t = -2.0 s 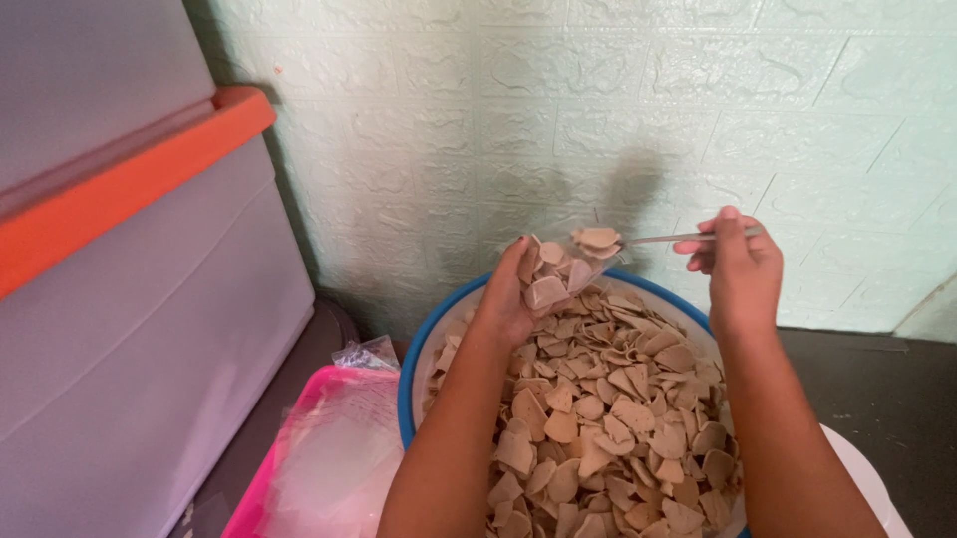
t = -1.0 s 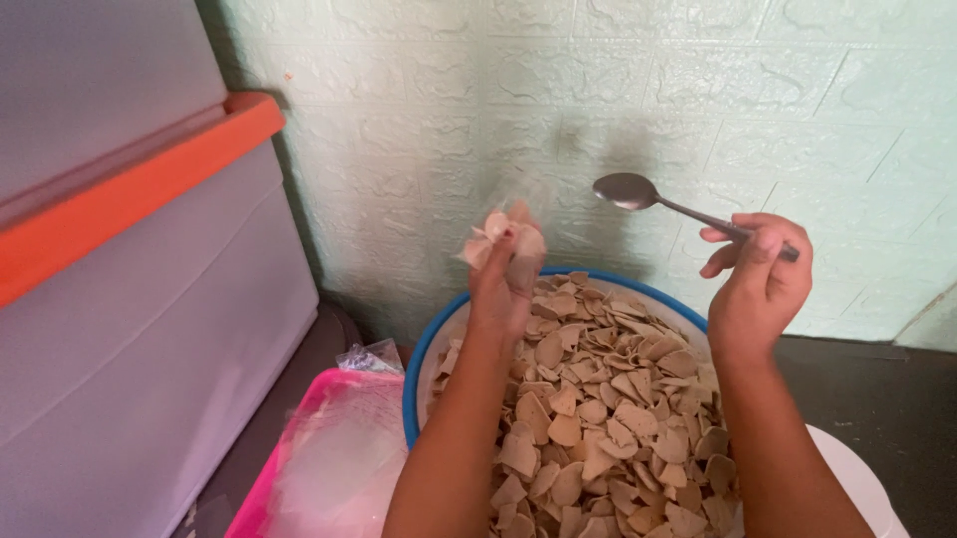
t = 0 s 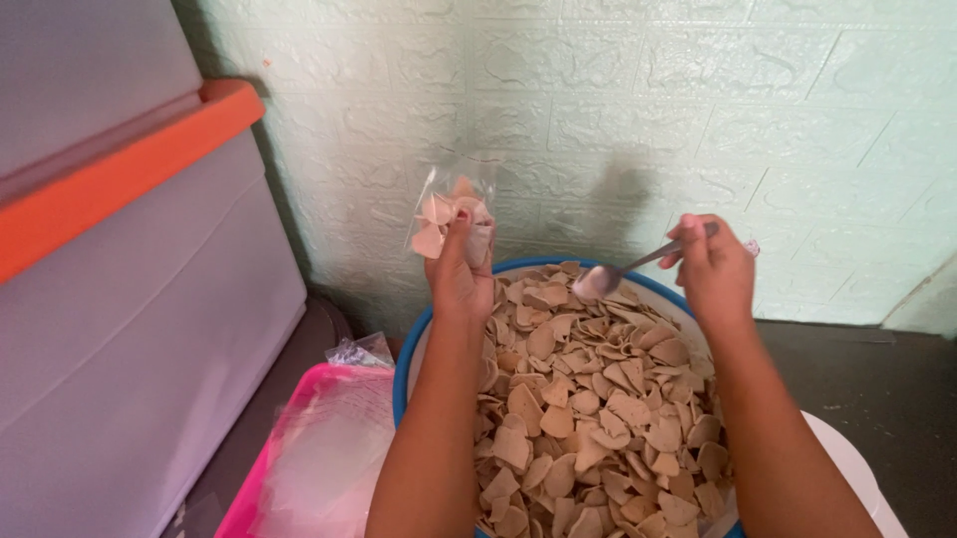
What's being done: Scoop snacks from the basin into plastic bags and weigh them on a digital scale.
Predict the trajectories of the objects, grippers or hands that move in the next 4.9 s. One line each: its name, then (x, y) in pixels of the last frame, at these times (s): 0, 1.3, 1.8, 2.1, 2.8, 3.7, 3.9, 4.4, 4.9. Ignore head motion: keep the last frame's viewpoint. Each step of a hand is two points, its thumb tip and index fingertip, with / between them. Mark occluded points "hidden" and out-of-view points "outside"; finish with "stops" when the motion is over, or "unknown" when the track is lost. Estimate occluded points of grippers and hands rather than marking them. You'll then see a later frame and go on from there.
metal spoon: (644, 260) (668, 283) (667, 274) (668, 270) (667, 281) (624, 147) (565, 156) hidden hidden
small clear plastic snack bag: (453, 212) (486, 215) (495, 218) (495, 218) (501, 221) (505, 217) (511, 217) (504, 215) (547, 236)
left hand: (461, 217)/(445, 204) (474, 214)/(475, 196) (475, 216)/(484, 199) (474, 216)/(485, 198) (474, 215)/(490, 200) (469, 217)/(487, 204) (462, 212)/(490, 206) (467, 207)/(490, 193) (500, 209)/(545, 200)
right hand: (692, 215)/(670, 241) (717, 253)/(692, 271) (719, 249)/(691, 265) (715, 241)/(688, 257) (712, 246)/(687, 268) (709, 91)/(678, 120) (619, 103)/(604, 134) (604, 151)/(586, 148) (593, 220)/(594, 217)

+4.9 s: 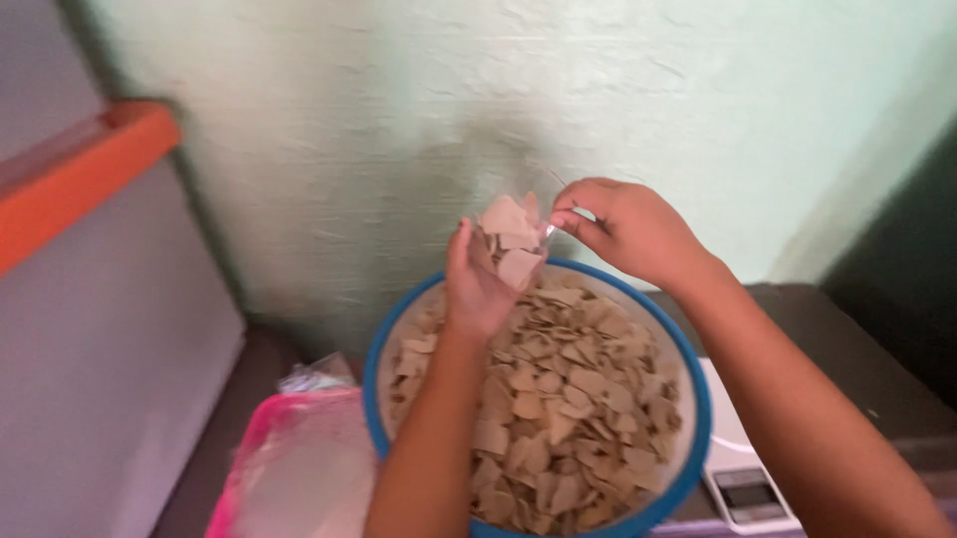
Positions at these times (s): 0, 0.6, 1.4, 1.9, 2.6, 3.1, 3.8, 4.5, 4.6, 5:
small clear plastic snack bag: (513, 235) (715, 303) (711, 280) (699, 283) (681, 284) (692, 290) (700, 287) (707, 291) (737, 299) (804, 349)
left hand: (465, 213)/(504, 203) (635, 374)/(649, 261) (679, 336)/(667, 277) (664, 330)/(658, 298) (651, 329)/(646, 296) (655, 347)/(653, 300) (662, 331)/(657, 301) (665, 345)/(660, 301) (679, 359)/(684, 342) (755, 421)/(754, 368)
right hand: (557, 215)/(557, 213) (695, 288)/(690, 285) (841, 537)/(816, 487) outside/(808, 524) outside/(868, 525) (829, 537)/(851, 529) (820, 535)/(849, 525) (822, 531)/(849, 522) (844, 533)/(865, 518) (764, 439)/(769, 373)

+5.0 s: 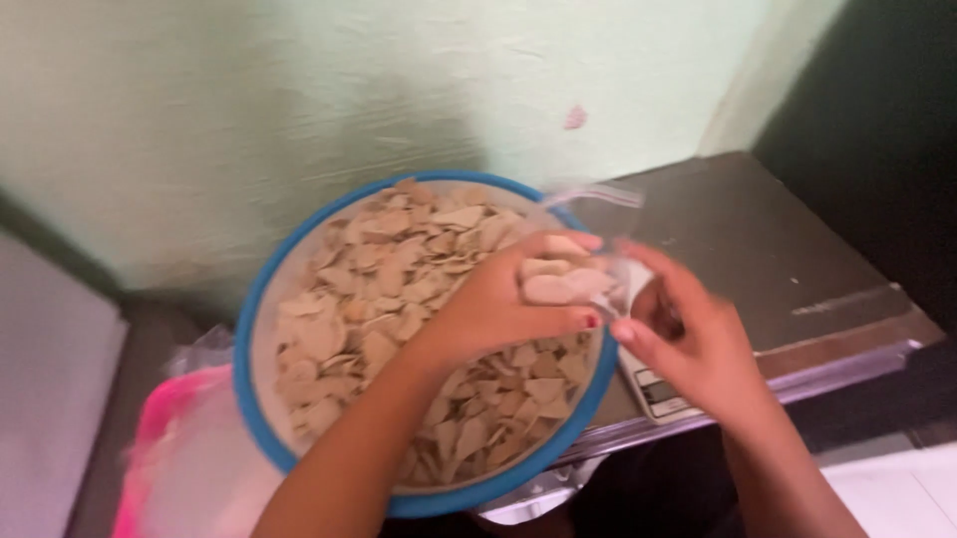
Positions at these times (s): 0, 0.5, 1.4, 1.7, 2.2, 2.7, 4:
metal spoon: hidden hidden (712, 386) (743, 416) (770, 454) (772, 456) hidden
small clear plastic snack bag: (580, 269) (565, 319) (686, 262) (685, 263) (685, 263) (685, 263) (737, 200)
left hand: (594, 320)/(598, 254) (594, 357)/(603, 255) (577, 299)/(588, 251) (577, 291)/(594, 249) (572, 287)/(588, 248) (566, 287)/(586, 250) (547, 261)/(558, 239)
right hand: (615, 326)/(623, 250) (610, 295)/(604, 293) (689, 283)/(680, 288) (729, 309)/(705, 307) (758, 354)/(746, 383) (754, 354)/(740, 378) (702, 244)/(702, 250)

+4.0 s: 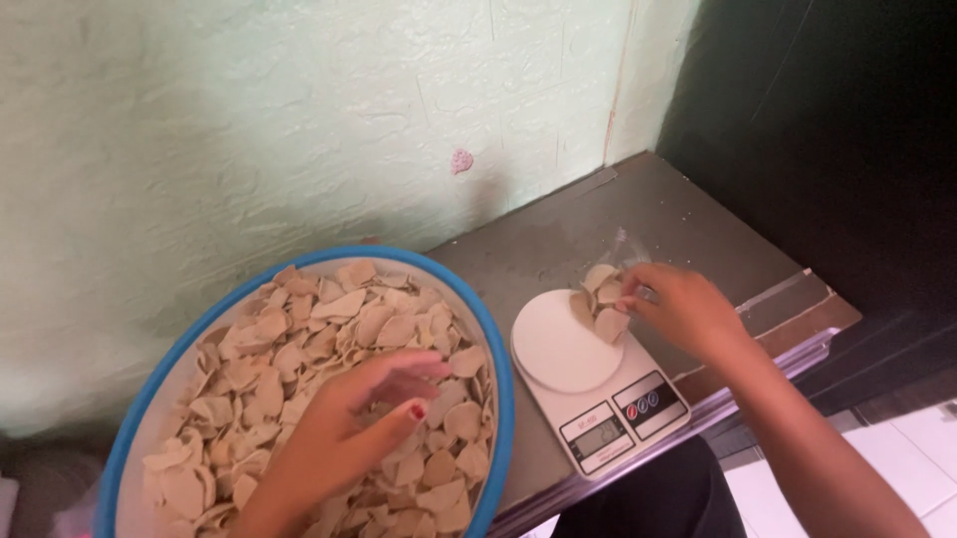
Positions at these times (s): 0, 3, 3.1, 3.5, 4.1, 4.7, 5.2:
metal spoon: hidden hidden (632, 252) (432, 197) (382, 207) (365, 208) (310, 218)
small clear plastic snack bag: (607, 296) hidden hidden hidden (457, 270) stops
small clear plastic snack bag: hidden hidden hidden (245, 378) (269, 211) (273, 256) (272, 275)
left hand: (420, 400)/(441, 358) (298, 353)/(284, 329) (318, 366)/(307, 350) (237, 389)/(249, 385) (258, 234)/(253, 240) (254, 284)/(241, 289) (258, 282)/(156, 230)

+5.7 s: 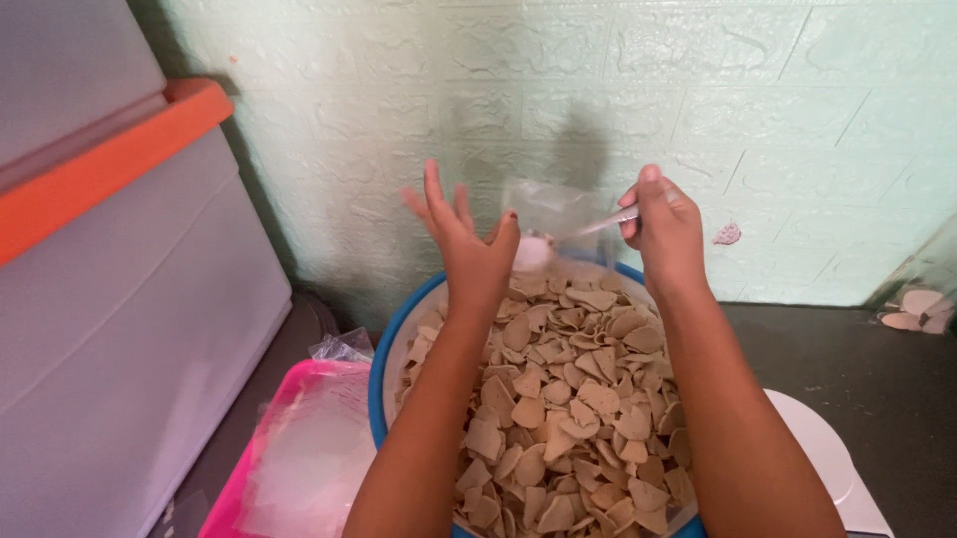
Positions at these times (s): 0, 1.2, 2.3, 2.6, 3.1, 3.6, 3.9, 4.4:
metal spoon: (594, 227) (574, 211) (564, 219) (564, 219) (598, 191) (579, 244) (569, 254) (585, 247)
small clear plastic snack bag: (556, 227) (530, 224) (517, 219) (518, 220) (517, 224) (480, 231) (491, 228) (488, 229)
left hand: (513, 218)/(426, 163) (482, 204)/(520, 206) (466, 200)/(512, 205) (464, 199)/(512, 206) (458, 204)/(499, 210) (432, 215)/(467, 220) (445, 212)/(480, 217) (444, 211)/(482, 215)
right hand: (654, 169)/(622, 203) (633, 183)/(611, 189) (633, 184)/(598, 195) (626, 188)/(591, 202) (671, 173)/(635, 180) (620, 213)/(602, 224) (606, 222)/(587, 237) (623, 216)/(604, 230)

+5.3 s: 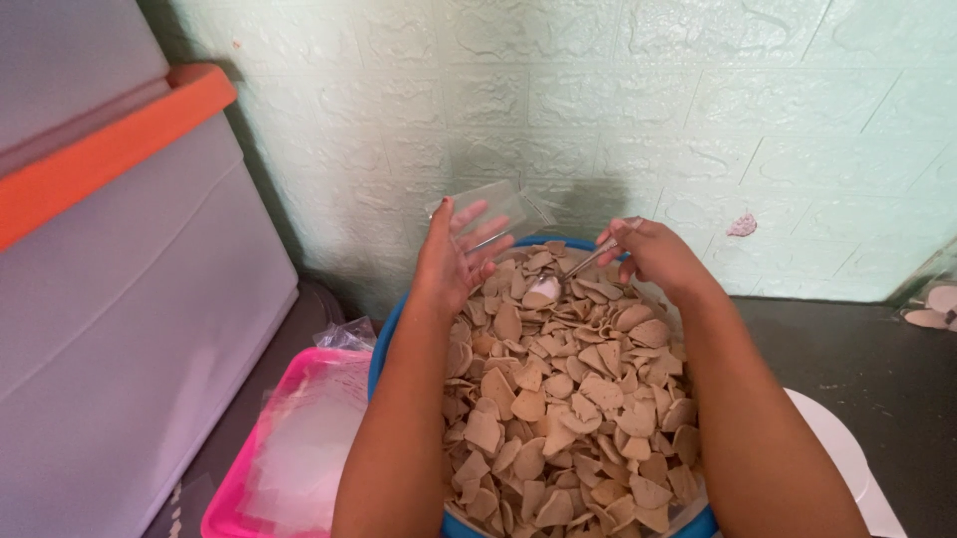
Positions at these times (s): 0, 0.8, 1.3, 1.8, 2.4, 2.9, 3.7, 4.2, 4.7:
metal spoon: (583, 263) (578, 273) (618, 209) (626, 207) (572, 253) (583, 250) (579, 277) (585, 263) (616, 212)
small clear plastic snack bag: (490, 215) (489, 220) (502, 229) (488, 219) (472, 210) (474, 212) (475, 213) (479, 220) (493, 237)
left hand: (447, 197)/(485, 204) (448, 200)/(483, 208) (458, 206)/(491, 216) (437, 201)/(475, 204) (421, 197)/(462, 196) (423, 198)/(464, 199) (426, 199)/(466, 200) (431, 204)/(468, 207) (451, 212)/(487, 219)
right hand: (618, 224)/(604, 240) (607, 228)/(595, 247) (667, 184)/(652, 192) (677, 186)/(663, 189) (604, 217)/(594, 231) (615, 216)/(604, 227) (609, 233)/(599, 252) (623, 216)/(611, 232) (667, 184)/(649, 196)

